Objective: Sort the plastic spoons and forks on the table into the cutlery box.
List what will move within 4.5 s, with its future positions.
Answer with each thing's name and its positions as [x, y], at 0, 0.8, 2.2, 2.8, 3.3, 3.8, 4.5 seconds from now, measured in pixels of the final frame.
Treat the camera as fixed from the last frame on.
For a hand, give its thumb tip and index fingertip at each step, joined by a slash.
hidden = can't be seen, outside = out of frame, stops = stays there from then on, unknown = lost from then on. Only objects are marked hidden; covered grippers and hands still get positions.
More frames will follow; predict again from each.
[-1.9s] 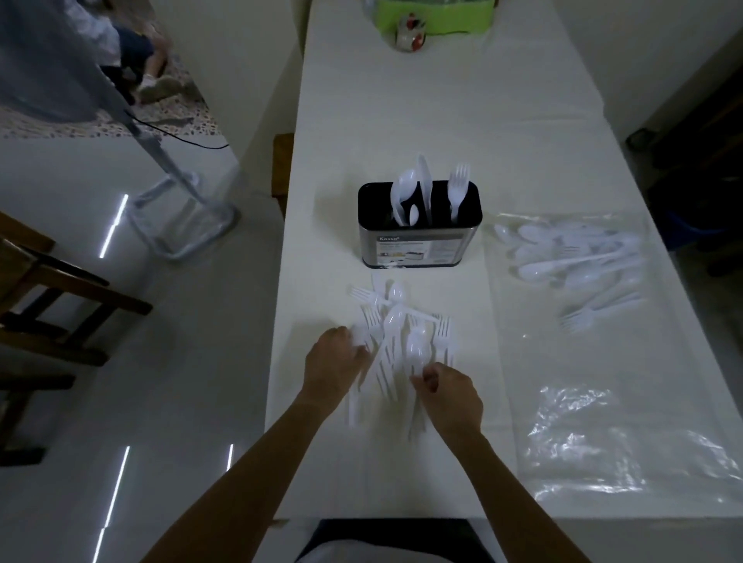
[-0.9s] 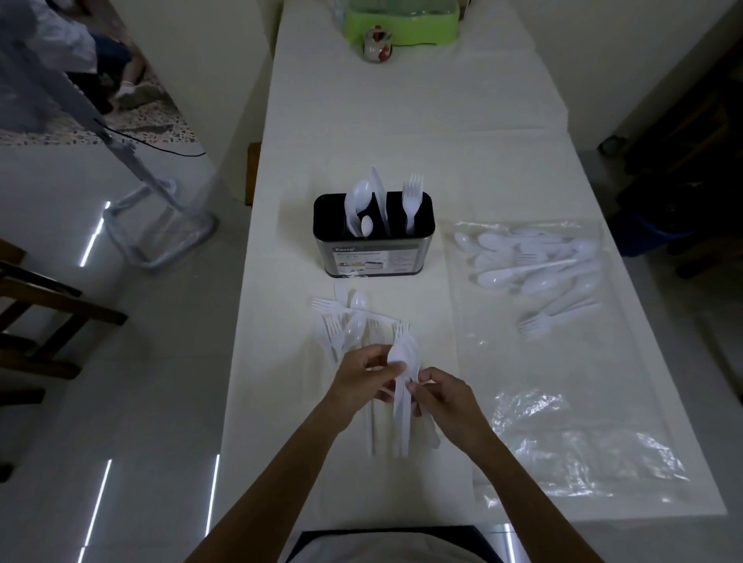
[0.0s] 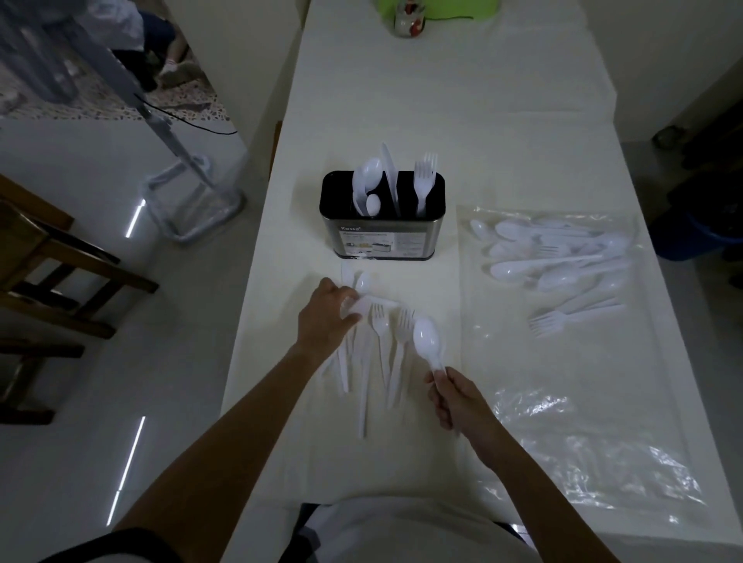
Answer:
bunch of white plastic spoons: [435, 362] [424, 352] [397, 343] [411, 365] [414, 365] [413, 366] [414, 208]
left hand: [361, 313]/[354, 296] [409, 331]/[399, 329] [368, 314]/[365, 312] [397, 329]/[402, 321] [399, 324]/[399, 324] [410, 322]/[407, 320] [308, 188]/[305, 178]
right hand: [434, 373]/[423, 387] [421, 362]/[405, 372] [393, 343]/[381, 358] [402, 370]/[396, 382] [410, 366]/[414, 392] [399, 350]/[404, 362] [409, 181]/[406, 194]

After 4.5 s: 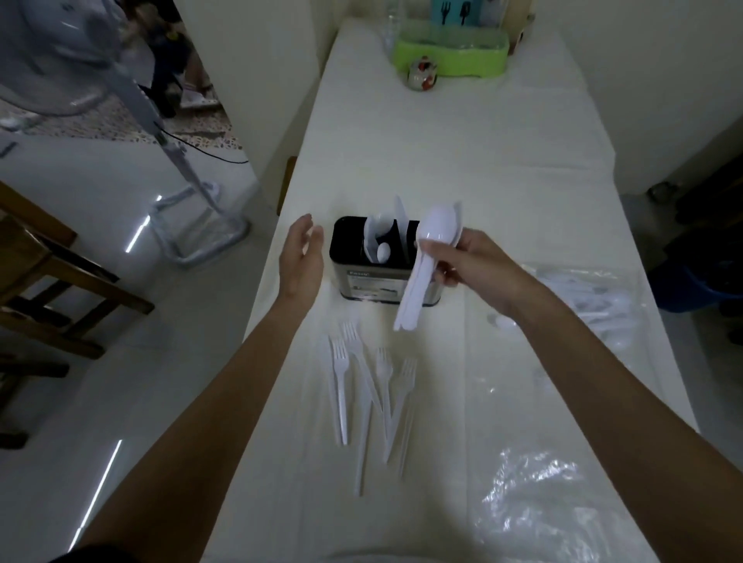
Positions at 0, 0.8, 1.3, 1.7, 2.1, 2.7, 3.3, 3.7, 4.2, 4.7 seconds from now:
bunch of white plastic spoons: [425, 260] [389, 205] [380, 232] [375, 240] stops
bunch of white plastic knives: [407, 435] [407, 435] [407, 435] [407, 435] [407, 435] [407, 435] [411, 433] [421, 428] [357, 420] [375, 407]
left hand: [320, 232]/[317, 221] [330, 239]/[345, 233] [330, 239]/[349, 236] [328, 239]/[347, 236] [329, 241]/[347, 248] [310, 327]/[312, 320] [333, 360]/[320, 338] [320, 359]/[315, 338] [339, 379]/[342, 359] [341, 323]/[338, 326]
right hand: [422, 236]/[418, 247] [387, 189]/[400, 204] [373, 229]/[383, 218] [381, 245]/[384, 215] [382, 232]/[384, 221] [417, 314]/[414, 299] [413, 419]/[413, 424] [426, 419]/[419, 429] [359, 424]/[344, 420] [360, 426]/[373, 433]

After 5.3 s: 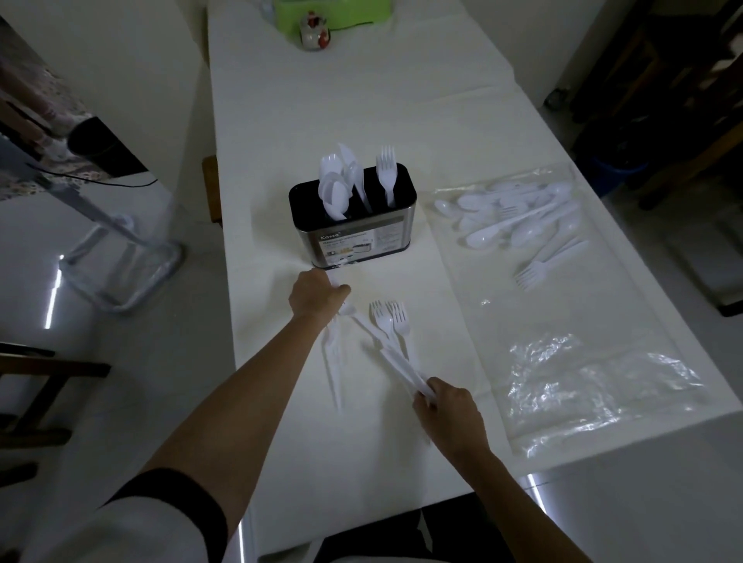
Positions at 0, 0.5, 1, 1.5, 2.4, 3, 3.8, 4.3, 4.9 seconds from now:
bunch of white plastic knives: [406, 369] [435, 374] [412, 370] [406, 386] [426, 385] [431, 368] [425, 353] [406, 154] [359, 167]
left hand: [343, 286]/[329, 292] [333, 290]/[340, 296] [380, 345]/[376, 335] [384, 358]/[387, 361] [367, 300]/[407, 312] [362, 355]/[385, 322] [334, 250]/[382, 242] [281, 197]/[287, 187] [295, 213]/[292, 199]
right hand: [420, 390]/[423, 400] [438, 377]/[436, 395] [416, 373]/[413, 388] [405, 375]/[390, 391] [399, 365]/[422, 385] [430, 336]/[431, 355] [405, 331]/[419, 347] [394, 132]/[394, 144] [353, 175]/[361, 184]

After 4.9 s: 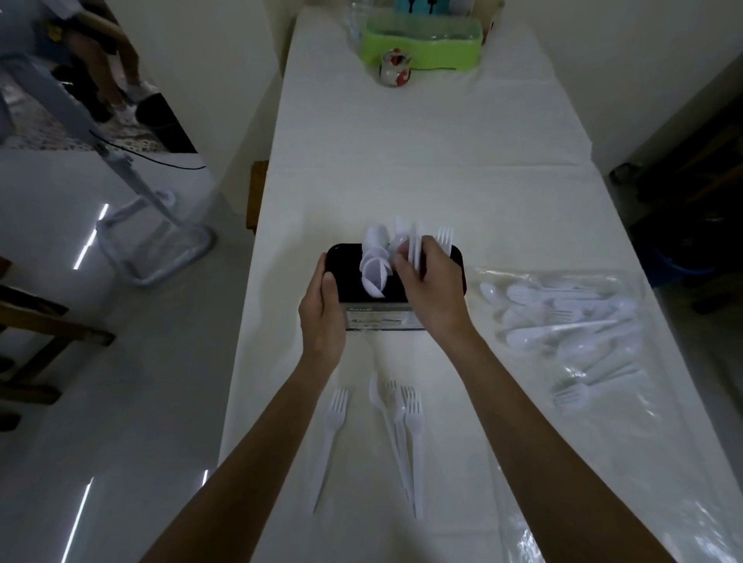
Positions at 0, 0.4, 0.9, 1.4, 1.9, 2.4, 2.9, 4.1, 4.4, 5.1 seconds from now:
bunch of white plastic forks: [417, 447] [417, 447] [417, 447] [438, 458] [428, 492] [482, 489] [455, 473] [506, 481] [511, 492] [524, 356]
left hand: [329, 275]/[329, 255] [329, 275]/[333, 254] [335, 388]/[326, 386] [344, 419]/[335, 420] [414, 448]/[399, 450] [370, 393]/[366, 400] [430, 432]/[424, 432] [483, 442]/[468, 424] [485, 435]/[497, 423] [370, 286]/[369, 269]
right hand: [402, 253]/[409, 270] [395, 261]/[416, 256] [429, 415]/[435, 415] [432, 455]/[436, 464] [432, 483]/[409, 498] [477, 484]/[462, 502] [453, 465]/[438, 485] [495, 477]/[492, 503] [494, 478]/[495, 509] [519, 332]/[509, 339]

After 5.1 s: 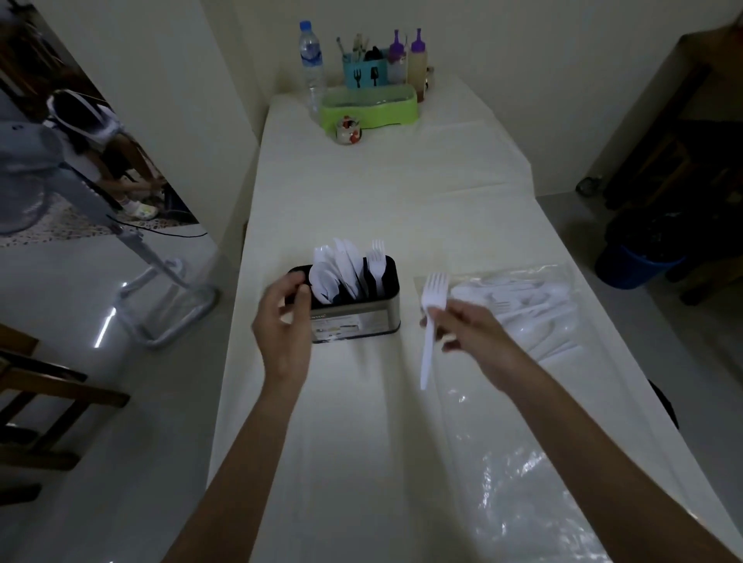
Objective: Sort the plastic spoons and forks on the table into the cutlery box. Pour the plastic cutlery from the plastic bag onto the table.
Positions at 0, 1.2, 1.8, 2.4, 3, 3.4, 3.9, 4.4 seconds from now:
bunch of white plastic forks: [431, 325] [379, 269] stops
clear plastic bag: [528, 412] [528, 412] [528, 412] [544, 409] [500, 419] [480, 408] [485, 404] [496, 445]
pile of mixed white plastic cutlery: [525, 309] [525, 309] [525, 309] [525, 309] [509, 325] [487, 309] [490, 322] [566, 424]
left hand: [306, 287]/[306, 275] [292, 315]/[296, 304] [467, 449]/[449, 430] [470, 458]/[474, 476] [429, 522]/[434, 521] [415, 522]/[423, 517] [393, 515]/[403, 508] [360, 423]/[351, 432]
right hand: [429, 310]/[421, 316] [407, 312]/[425, 279] [587, 542]/[573, 463] [623, 545]/[587, 497] outside/[486, 516] [517, 353]/[518, 320] [531, 310]/[539, 307] [630, 427]/[646, 440]

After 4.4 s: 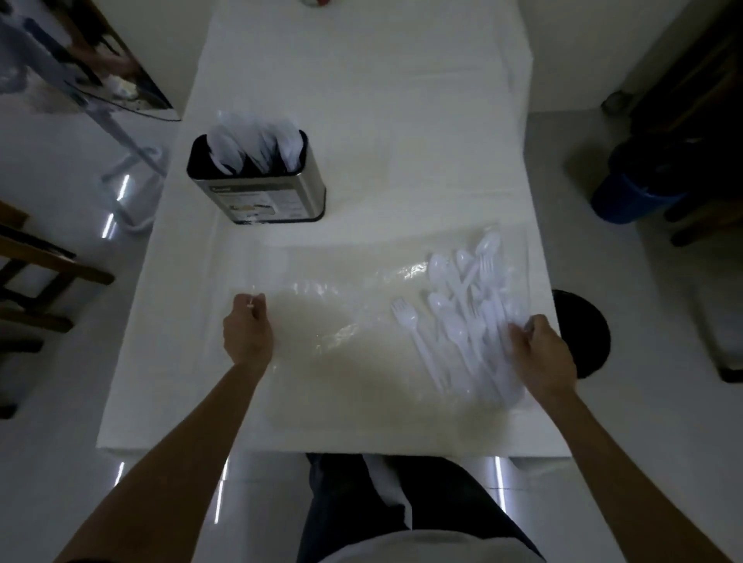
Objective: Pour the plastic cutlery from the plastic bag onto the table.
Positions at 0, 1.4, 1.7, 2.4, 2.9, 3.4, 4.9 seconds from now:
clear plastic bag: [389, 331] [418, 314] [426, 304] [467, 300] [483, 306] [426, 325] [427, 315]
pile of mixed white plastic cutlery: [470, 325] [423, 319] [402, 314] [368, 320] [367, 327] [364, 332] [388, 312]
left hand: [256, 293]/[253, 303] [295, 283]/[304, 299] [305, 286]/[317, 307] [320, 286]/[330, 311] [326, 291]/[335, 314] [338, 295]/[334, 303] [366, 348]/[355, 294]
right hand: [513, 327]/[524, 340] [534, 268]/[531, 284] [567, 248]/[556, 267] [612, 255]/[608, 288] [602, 295]/[678, 264] [318, 388]/[387, 364] [357, 376]/[386, 360]

